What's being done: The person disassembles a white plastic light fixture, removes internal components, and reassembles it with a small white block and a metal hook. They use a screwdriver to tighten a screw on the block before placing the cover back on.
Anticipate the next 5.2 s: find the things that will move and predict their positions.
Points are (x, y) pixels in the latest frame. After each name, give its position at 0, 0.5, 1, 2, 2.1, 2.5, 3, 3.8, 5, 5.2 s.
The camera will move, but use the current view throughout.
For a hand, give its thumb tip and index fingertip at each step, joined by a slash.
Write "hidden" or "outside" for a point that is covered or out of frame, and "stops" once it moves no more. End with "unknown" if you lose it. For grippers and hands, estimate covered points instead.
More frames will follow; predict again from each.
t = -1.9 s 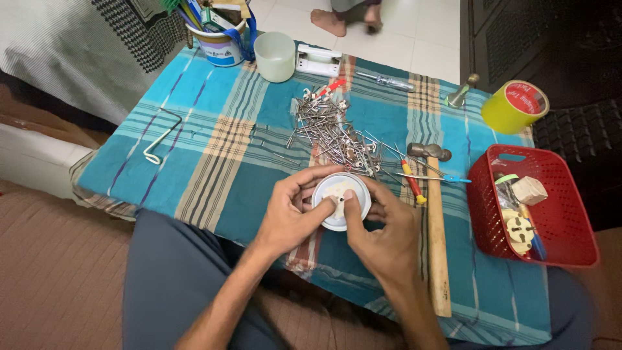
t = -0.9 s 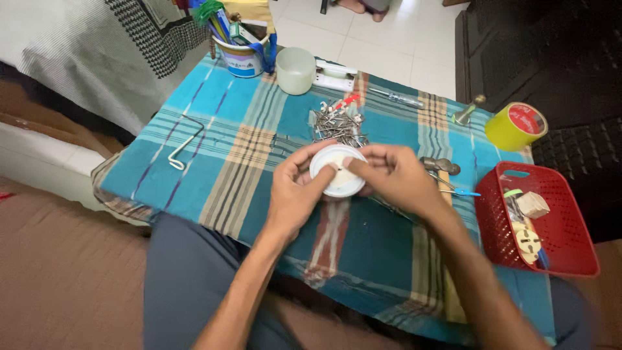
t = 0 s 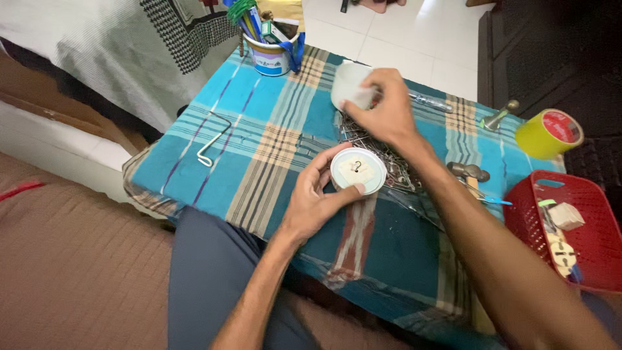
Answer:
white ribbed LED bulb base: (358, 172) (384, 185) (377, 192) (374, 216) (372, 219) (379, 225) (371, 194) (389, 202) (446, 191) (429, 196)
frosted white bulb cover: (353, 87) (452, 156) (430, 178) (415, 217) (412, 221) (417, 226) (387, 162) (387, 166) (448, 154) (423, 158)
left hand: (365, 189)/(354, 142) (394, 210)/(376, 159) (387, 209)/(386, 168) (391, 235)/(395, 198) (391, 239)/(396, 201) (395, 255)/(394, 209) (363, 179)/(373, 173) (391, 188)/(386, 178) (342, 164)/(376, 167) (365, 174)/(387, 168)
right hand: (345, 104)/(361, 88) (446, 187)/(462, 115) (438, 213)/(422, 147) (410, 228)/(403, 190) (411, 235)/(403, 194) (415, 229)/(407, 198) (406, 191)/(421, 146) (371, 239)/(437, 158) (440, 196)/(495, 169) (393, 206)/(467, 171)

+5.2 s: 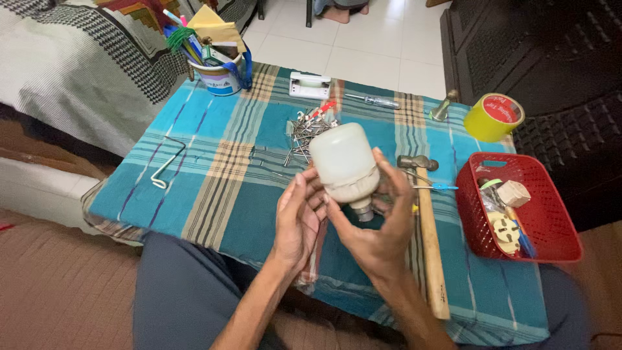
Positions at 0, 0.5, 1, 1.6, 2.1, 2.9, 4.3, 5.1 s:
white ribbed LED bulb base: (355, 189) (351, 177) (339, 181) (335, 185) (328, 181) (346, 217) (338, 201) (341, 201)
frosted white bulb cover: (342, 153) (344, 147) (335, 148) (321, 150) (295, 171) (323, 188) (330, 168) (321, 176)
left hand: (298, 176)/(325, 167) (345, 193)/(326, 162) (347, 202)/(309, 156) (337, 203)/(313, 158) (284, 169)/(284, 147) (333, 192)/(322, 163) (335, 195)/(304, 145) (324, 185)/(298, 160)
right hand: (326, 204)/(382, 159) (346, 191)/(373, 158) (332, 202)/(366, 157) (337, 209)/(375, 164) (346, 205)/(346, 175) (352, 197)/(340, 185) (352, 194)/(350, 165) (339, 203)/(343, 174)

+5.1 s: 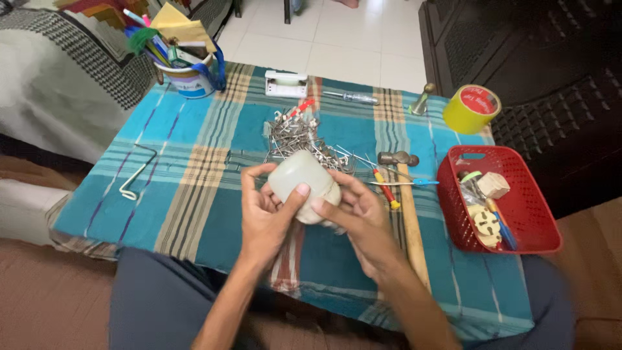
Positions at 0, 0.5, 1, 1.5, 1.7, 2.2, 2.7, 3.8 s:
white ribbed LED bulb base: (320, 204) (333, 177) (323, 178) (382, 96) (380, 104) (416, 93) (420, 113) (432, 112)
frosted white bulb cover: (298, 179) (294, 176) (312, 143) (404, 51) (397, 60) (393, 70) (391, 109) (407, 102)
left hand: (302, 188)/(276, 164) (304, 190)/(276, 149) (289, 186)/(262, 132) (284, 179)/(296, 165) (286, 181)/(298, 167) (299, 187)/(304, 173) (302, 187)/(306, 176) (310, 189)/(314, 180)
right hand: (318, 206)/(323, 175) (365, 186)/(361, 169) (323, 207)/(324, 194) (367, 131)/(364, 118) (364, 138)/(362, 123) (433, 123)/(434, 120) (448, 126)/(444, 111) (365, 195)/(365, 184)

